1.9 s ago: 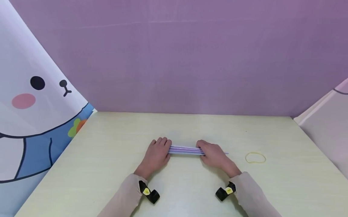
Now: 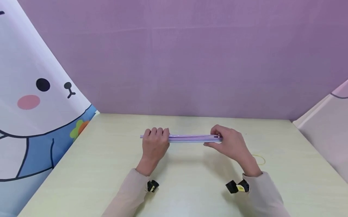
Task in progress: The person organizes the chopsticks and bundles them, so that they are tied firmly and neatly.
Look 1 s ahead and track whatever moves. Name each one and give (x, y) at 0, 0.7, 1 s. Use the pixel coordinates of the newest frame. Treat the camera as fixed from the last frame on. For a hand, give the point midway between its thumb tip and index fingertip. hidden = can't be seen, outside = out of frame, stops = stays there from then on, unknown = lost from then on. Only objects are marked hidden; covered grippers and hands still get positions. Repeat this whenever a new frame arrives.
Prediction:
right hand: (208, 141) (213, 136) (211, 132)

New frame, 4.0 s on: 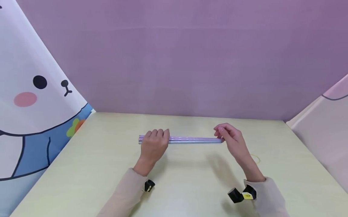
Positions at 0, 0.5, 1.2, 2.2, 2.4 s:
yellow rubber band: (253, 159) (253, 159) (253, 159) (245, 159) (244, 160)
right hand: (216, 130) (229, 140) (242, 157) (245, 165) (246, 165)

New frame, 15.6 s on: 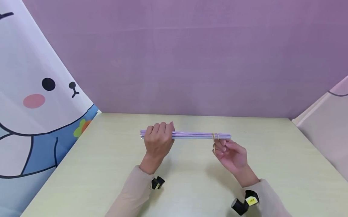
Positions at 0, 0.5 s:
right hand: (224, 145) (224, 137)

